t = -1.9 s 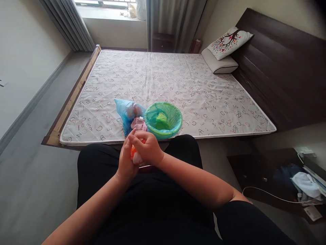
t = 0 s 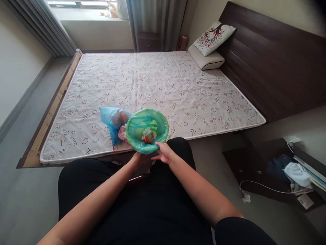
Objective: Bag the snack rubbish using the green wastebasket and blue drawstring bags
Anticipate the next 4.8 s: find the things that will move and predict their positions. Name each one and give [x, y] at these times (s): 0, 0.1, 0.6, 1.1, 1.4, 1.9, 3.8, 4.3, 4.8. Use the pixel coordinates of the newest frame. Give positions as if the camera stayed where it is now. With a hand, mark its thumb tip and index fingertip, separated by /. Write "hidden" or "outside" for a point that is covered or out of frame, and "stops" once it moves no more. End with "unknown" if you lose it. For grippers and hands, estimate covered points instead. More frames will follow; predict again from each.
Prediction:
green plastic wastebasket: [148, 131] [150, 130] [151, 129] [148, 132] [150, 135] [152, 136] stops
blue drawstring bag: [148, 130] [150, 129] [151, 128] [149, 130] [150, 133] [151, 134] [155, 129] [152, 132] [148, 131]
right hand: [156, 140]/[157, 139] [161, 137]/[161, 137] [165, 131]/[165, 131] [160, 135]/[163, 134] [158, 140]/[158, 140] [170, 133]/[169, 134] [172, 108]/[173, 108] [181, 121]/[179, 119] [157, 125]/[152, 117]

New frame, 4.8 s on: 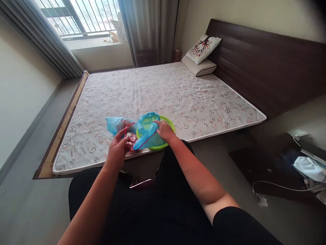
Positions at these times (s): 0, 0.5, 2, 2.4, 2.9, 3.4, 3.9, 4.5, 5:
blue drawstring bag: [149, 133] [150, 134] [145, 142] [147, 140] [153, 138] [154, 141] [155, 142] [159, 141] [157, 142]
left hand: [131, 137]/[129, 129] [116, 136]/[116, 130] [98, 133]/[96, 133] [109, 117]/[106, 112] [139, 125]/[143, 123] [144, 128]/[141, 123] [150, 133]/[152, 128] [156, 137]/[157, 138] [151, 138]/[154, 137]
right hand: [158, 129]/[153, 123] [164, 129]/[160, 129] [158, 154]/[159, 154] [156, 134]/[157, 134] [147, 117]/[147, 118] [148, 124]/[145, 126] [149, 124]/[141, 123] [150, 127]/[141, 126] [154, 131]/[154, 131]

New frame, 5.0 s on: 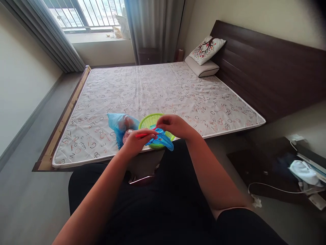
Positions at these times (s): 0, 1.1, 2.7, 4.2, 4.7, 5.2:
blue drawstring bag: [161, 138] [159, 143] [145, 114] [95, 128] [92, 132] [93, 132]
pink cloth: [127, 137] [127, 137] [127, 137] [133, 137] [130, 145] [132, 146]
left hand: [155, 134]/[157, 133] [149, 136]/[152, 136] [144, 142]/[132, 129] [105, 142]/[104, 139] [120, 140]/[120, 140] [116, 140]/[118, 140]
right hand: [158, 127]/[157, 127] [148, 138]/[146, 132] [147, 113]/[143, 108] [128, 149]/[124, 137] [134, 153]/[130, 147] [136, 152]/[132, 148]

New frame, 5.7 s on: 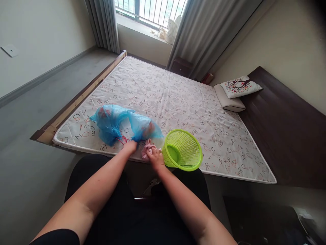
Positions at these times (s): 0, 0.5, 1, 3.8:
pink cloth: [148, 150] [152, 148] [150, 148] [168, 155]
left hand: [137, 148]/[137, 147] [134, 147]/[135, 144] [132, 137]/[131, 139] [162, 138]/[164, 137]
right hand: [149, 155]/[146, 151] [152, 151]/[150, 148] [152, 152]/[149, 148] [163, 152]/[163, 152]

